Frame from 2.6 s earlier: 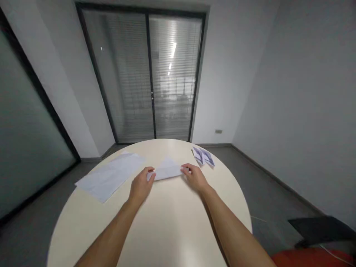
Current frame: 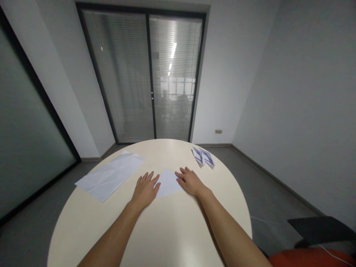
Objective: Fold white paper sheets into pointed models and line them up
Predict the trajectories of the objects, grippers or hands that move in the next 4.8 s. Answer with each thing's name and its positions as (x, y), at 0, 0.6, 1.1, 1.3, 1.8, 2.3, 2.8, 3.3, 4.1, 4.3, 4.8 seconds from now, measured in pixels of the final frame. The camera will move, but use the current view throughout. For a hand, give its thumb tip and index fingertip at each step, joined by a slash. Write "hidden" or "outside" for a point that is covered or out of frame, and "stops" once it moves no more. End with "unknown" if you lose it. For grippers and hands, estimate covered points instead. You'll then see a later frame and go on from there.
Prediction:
left hand: (158, 183)/(159, 176) (152, 181)/(151, 177) (152, 184)/(150, 182) (152, 185)/(150, 183) (152, 184)/(151, 184) (153, 183)/(152, 186) (153, 182)/(153, 185) (152, 183)/(154, 185) (164, 190)/(160, 191) (168, 191)/(162, 183) (163, 188)/(161, 181)
right hand: (178, 179)/(175, 173) (182, 176)/(182, 172) (184, 177)/(184, 173) (184, 178)/(184, 174) (185, 177)/(185, 174) (186, 177)/(186, 175) (185, 177)/(182, 178) (187, 177)/(184, 180) (182, 181)/(184, 182) (178, 181)/(182, 179) (179, 177)/(181, 175)

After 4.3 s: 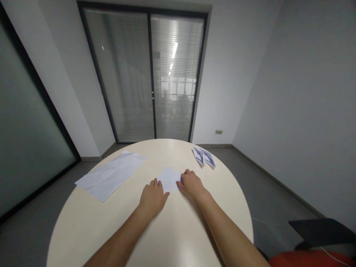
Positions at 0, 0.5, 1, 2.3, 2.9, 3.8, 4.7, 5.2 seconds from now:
folded white paper sheet: (169, 181) (169, 178) (169, 178) (168, 178) (168, 178) (168, 177) (167, 173) (167, 174)
left hand: (167, 192)/(162, 184) (162, 188)/(161, 181) (161, 188)/(161, 186) (156, 191)/(156, 182) (157, 187)/(159, 182) (156, 186)/(158, 181) (153, 180)/(154, 178) (151, 178)/(151, 176)
right hand: (178, 182)/(182, 179) (178, 178)/(181, 176) (179, 178)/(183, 178) (181, 178)/(185, 178) (177, 183)/(180, 176) (179, 185)/(177, 182) (182, 175)/(181, 172) (184, 172)/(183, 172)

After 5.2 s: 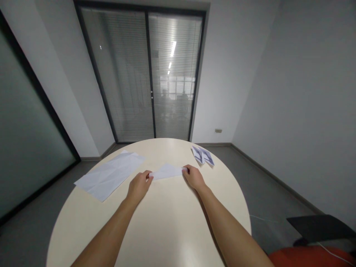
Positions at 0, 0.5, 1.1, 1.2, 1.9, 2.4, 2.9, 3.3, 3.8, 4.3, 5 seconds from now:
folded white paper sheet: (167, 172) (168, 172) (168, 172) (168, 171) (169, 171) (168, 172) (166, 175) (167, 180) (166, 181) (166, 179) (168, 179)
left hand: (151, 177)/(151, 175) (150, 178)/(151, 172) (151, 177)/(153, 172) (151, 177)/(153, 172) (164, 185)/(168, 175) (166, 186)/(168, 176) (167, 183)/(165, 177) (167, 187)/(165, 179) (167, 189)/(165, 182) (165, 187)/(165, 186) (163, 186)/(166, 183)
right hand: (184, 170)/(183, 170) (185, 171)/(184, 166) (171, 178)/(171, 173) (165, 184)/(166, 174) (166, 187)/(167, 172) (174, 180)/(175, 173) (173, 178)/(174, 182) (176, 177)/(171, 173) (177, 179)/(172, 175) (172, 188)/(170, 180) (169, 193)/(166, 181)

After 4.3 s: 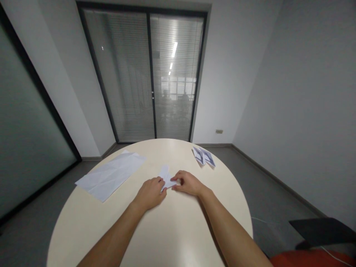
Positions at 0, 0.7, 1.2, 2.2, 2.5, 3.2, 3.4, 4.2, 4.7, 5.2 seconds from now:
folded white paper sheet: (167, 179) (169, 180) (168, 181) (165, 178) (166, 177) (168, 173) stops
left hand: (165, 188)/(165, 187) (163, 187)/(167, 184) (159, 186)/(163, 186) (156, 183)/(157, 183) (156, 179)/(156, 182) (152, 179)/(152, 180) (152, 179)/(151, 179) (152, 179)/(153, 177) (153, 180)/(153, 182) (155, 182)/(153, 184)
right hand: (173, 189)/(170, 181) (169, 194)/(167, 182) (175, 183)/(170, 179) (174, 179)/(174, 179) (176, 179)/(174, 177) (180, 174)/(178, 172) (182, 174)/(180, 169) (183, 174)/(182, 174) (184, 175)/(181, 177) (181, 178)/(182, 181)

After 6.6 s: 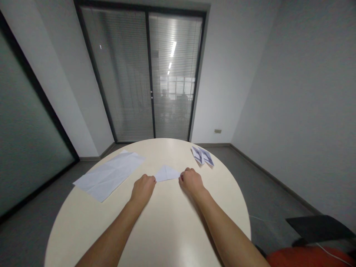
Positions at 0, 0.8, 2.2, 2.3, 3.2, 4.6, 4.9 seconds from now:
folded white paper sheet: (167, 174) (167, 174) (169, 175) (169, 175) (166, 175) (169, 184) (169, 184)
left hand: (154, 181)/(153, 184) (154, 180)/(154, 183) (156, 179)/(158, 176) (157, 180)/(159, 175) (159, 183)/(160, 169) (165, 190)/(167, 184) (165, 189)/(167, 184)
right hand: (182, 177)/(183, 180) (177, 178)/(181, 178) (185, 167)/(179, 163) (184, 167)/(178, 163) (171, 179)/(165, 178) (169, 194)/(168, 174) (169, 188)/(169, 173)

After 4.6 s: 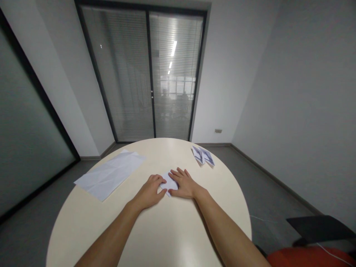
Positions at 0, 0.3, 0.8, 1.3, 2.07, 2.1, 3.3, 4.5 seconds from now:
right hand: (169, 194)/(168, 174) (169, 188)/(169, 173) (178, 176)/(176, 171) (166, 196)/(170, 172) (178, 179)/(173, 174) (178, 178)/(172, 174) (171, 187)/(169, 180) (168, 189)/(169, 187)

